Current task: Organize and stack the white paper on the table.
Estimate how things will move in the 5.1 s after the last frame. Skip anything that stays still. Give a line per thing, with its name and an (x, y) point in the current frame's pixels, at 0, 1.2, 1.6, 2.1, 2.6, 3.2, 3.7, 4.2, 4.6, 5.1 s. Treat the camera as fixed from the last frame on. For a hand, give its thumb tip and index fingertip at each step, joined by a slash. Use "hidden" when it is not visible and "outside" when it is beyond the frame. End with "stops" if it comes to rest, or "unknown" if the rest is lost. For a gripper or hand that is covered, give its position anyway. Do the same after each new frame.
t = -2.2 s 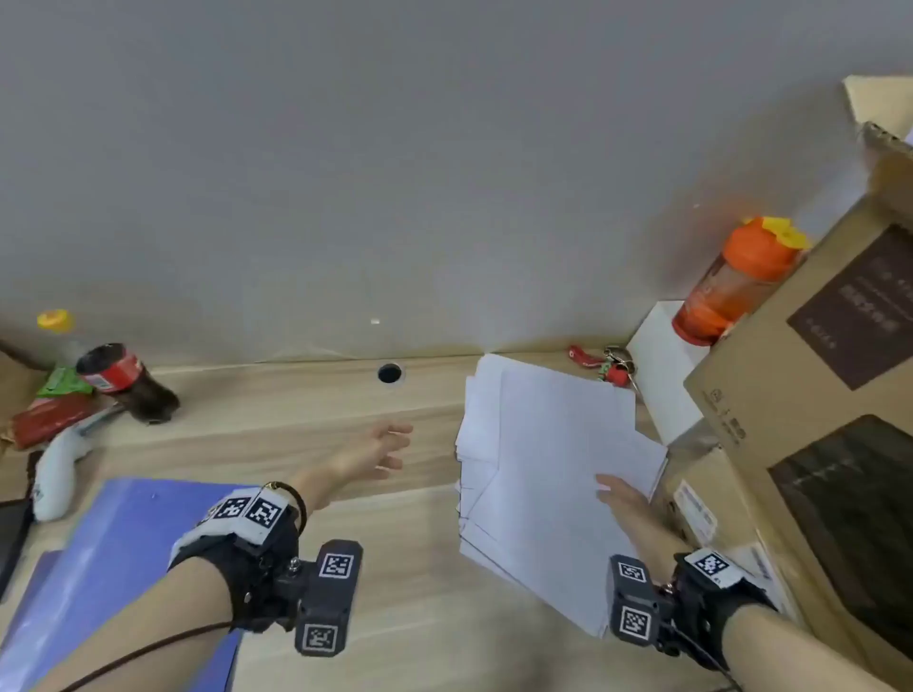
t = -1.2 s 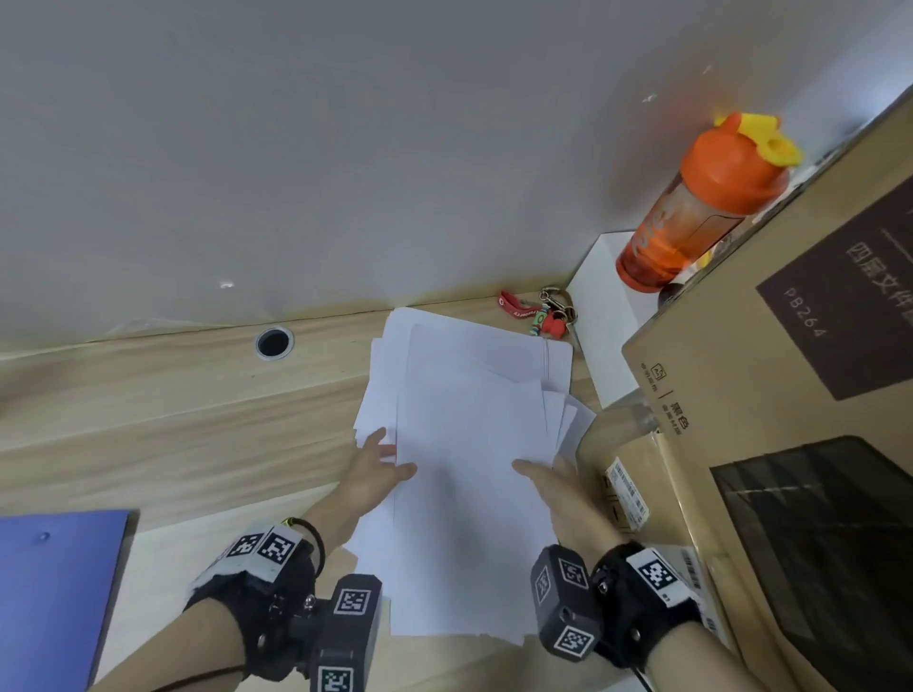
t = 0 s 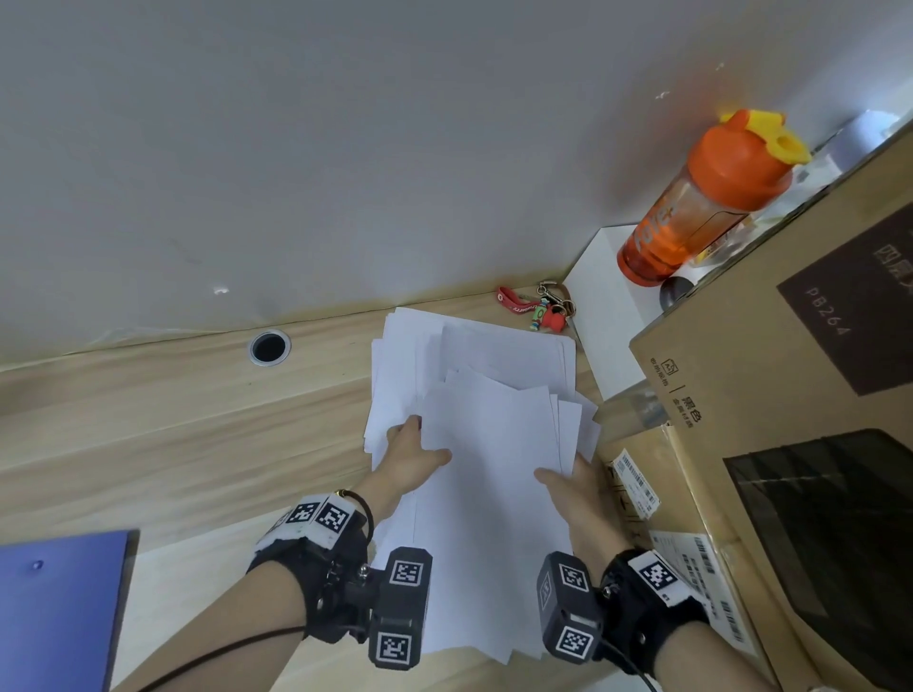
stack of white paper: (488, 499) (449, 486) (365, 524) (271, 394) (306, 456) (284, 457) (289, 490) (277, 531) (298, 500) (325, 502)
bunch of white paper sheets: hidden hidden (432, 585) (432, 585) (432, 585) (432, 585) (457, 456) (421, 477) (414, 522) outside
left hand: (446, 452)/(434, 433) (412, 440)/(403, 403) (299, 480)/(293, 438) (189, 437)/(174, 412) (237, 496)/(211, 449) (234, 475)/(234, 448) (254, 509)/(250, 477) (222, 550)/(224, 521) (242, 521)/(239, 493) (257, 552)/(260, 504)
right hand: (539, 476)/(540, 459) (512, 471)/(528, 461) (443, 499)/(439, 459) (394, 436)/(375, 413) (393, 461)/(382, 431) (409, 424)/(399, 408) (442, 487)/(437, 465) (464, 386)/(479, 350) (439, 449)/(454, 417) (405, 468)/(426, 442)

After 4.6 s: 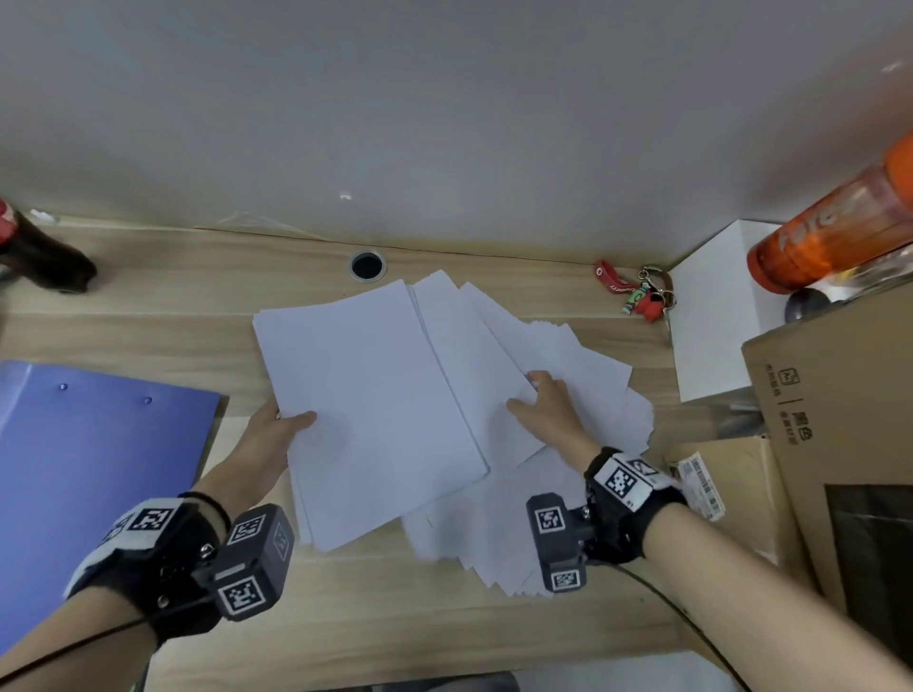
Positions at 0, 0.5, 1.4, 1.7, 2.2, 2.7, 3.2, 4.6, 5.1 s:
stack of white paper: (368, 411) (393, 418) (363, 308) (333, 313) (316, 364) (326, 379) (319, 392) (319, 467) (283, 365)
bunch of white paper sheets: (535, 435) (410, 512) stops
left hand: (319, 413)/(318, 389) (326, 444)/(335, 404) (301, 360)/(299, 334) (249, 341)/(229, 296) (233, 385)/(213, 330) (247, 415)/(245, 367) (228, 422)/(237, 377) (254, 479)/(255, 439) (208, 403)/(210, 354)
right hand: (508, 401)/(526, 376) (473, 409)/(494, 392) (433, 381)/(432, 360) (398, 367)/(401, 326) (402, 413)/(390, 361) (410, 439)/(395, 412) (426, 423)/(406, 405) (383, 485)/(367, 478) (352, 434)/(368, 396)

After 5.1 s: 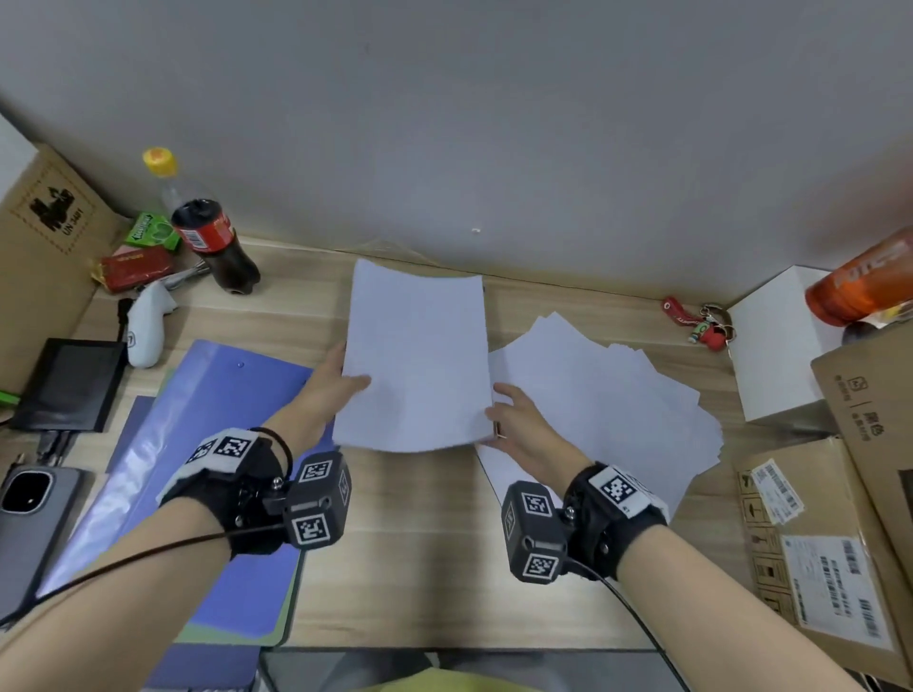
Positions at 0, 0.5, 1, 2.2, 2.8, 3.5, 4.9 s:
bunch of white paper sheets: (599, 421) (599, 421) (599, 421) (698, 424) (704, 435) (712, 458) (707, 443)
left hand: (372, 380)/(371, 343) (356, 391)/(355, 348) (449, 394)/(458, 361) (541, 397)/(514, 365) (522, 433)/(510, 418) (539, 439)/(529, 400) (564, 407)/(559, 394)
right hand: (485, 414)/(490, 388) (484, 451)/(486, 426) (633, 481)/(619, 465) (685, 475)/(684, 496) (685, 487)/(680, 481) (687, 502)/(707, 497) (642, 452)/(643, 444)

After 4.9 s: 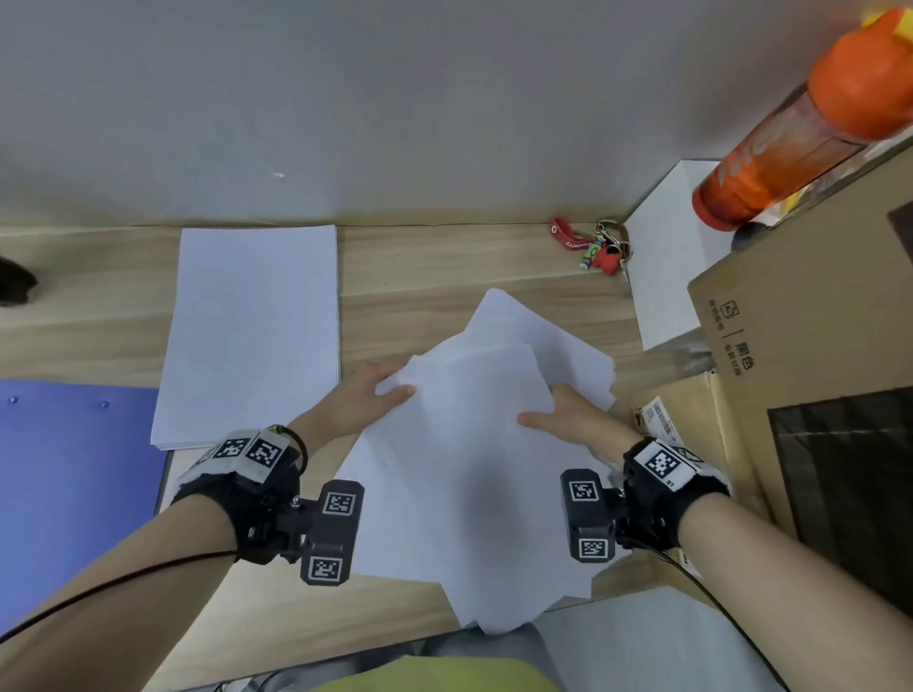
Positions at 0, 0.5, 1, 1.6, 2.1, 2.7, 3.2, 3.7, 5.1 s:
bunch of white paper sheets: (474, 464) (506, 461) (473, 484) (458, 450) (430, 474) (436, 422) (350, 448) (350, 486) (246, 346)
left hand: (416, 383)/(420, 364) (413, 416)/(413, 386) (410, 449)/(413, 422) (334, 395)/(341, 364) (361, 423)/(390, 396) (384, 370)/(381, 339) (284, 418)/(278, 370) (260, 471)/(272, 426) (170, 386)/(149, 338)
right hand: (519, 412)/(527, 398) (601, 481)/(602, 484) (542, 477)/(551, 479) (560, 479)/(562, 481) (489, 457)/(490, 454) (571, 468)/(565, 444) (467, 399)/(438, 416) (455, 421)/(443, 422) (358, 384)/(363, 326)

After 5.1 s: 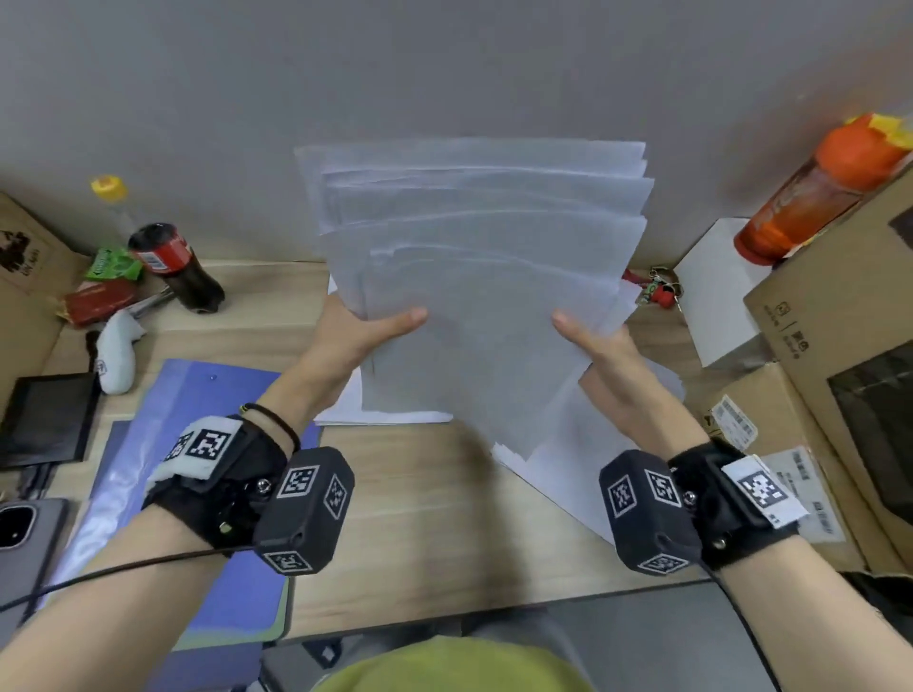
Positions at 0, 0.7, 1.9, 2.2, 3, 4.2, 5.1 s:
bunch of white paper sheets: (478, 293) (464, 365) (454, 369) (470, 330) (432, 444) (402, 339) hidden
thin stack of white paper: (582, 449) (582, 449) (582, 449) (582, 449) (582, 449) (582, 449) (601, 399)
left hand: (424, 319)/(416, 287) (421, 380)/(400, 347) (386, 384)/(399, 360) (385, 356)/(398, 334) (375, 416)/(380, 398) (358, 364)/(346, 341) (573, 413)/(557, 399)
right hand: (551, 317)/(548, 286) (540, 411)/(525, 380) (526, 408)/(511, 395) (540, 374)/(518, 359) (493, 446)/(476, 440) (490, 382)/(484, 372) (632, 458)/(622, 459)

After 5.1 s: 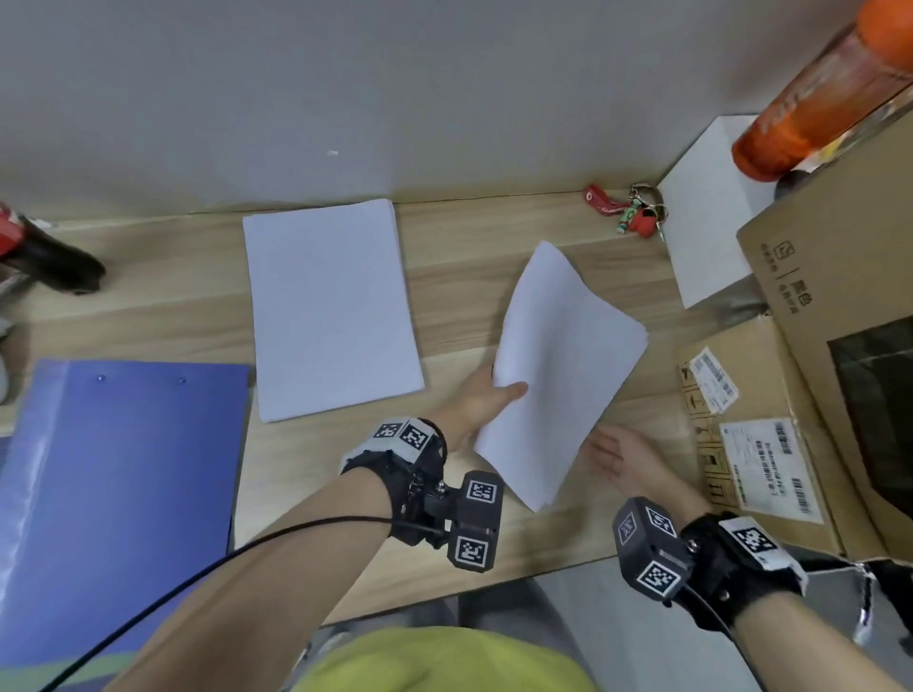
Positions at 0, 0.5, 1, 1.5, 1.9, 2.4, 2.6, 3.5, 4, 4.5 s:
stack of white paper: (331, 307) (331, 307) (346, 308) (358, 348) (384, 379) (396, 379) (358, 255) (402, 376) (408, 353) (386, 339)
thin stack of white paper: (559, 371) (461, 305) hidden hidden hidden hidden hidden hidden hidden hidden
left hand: (528, 387)/(514, 365) (412, 335)/(391, 311) (279, 343)/(268, 331) (297, 375)/(296, 358) (320, 396)/(310, 354) (332, 410)/(328, 355) (280, 348)/(265, 292) (309, 417)/(302, 374) (304, 391)/(317, 343) (294, 368)/(314, 354)
right hand: (598, 426)/(586, 429) (499, 352)/(494, 343) (416, 308)/(424, 299) (434, 341)/(428, 344) (452, 390)/(452, 384) (461, 381)/(448, 374) (452, 298)/(437, 271) (486, 389)/(470, 354) (494, 369)/(475, 345) (483, 347)/(471, 365)

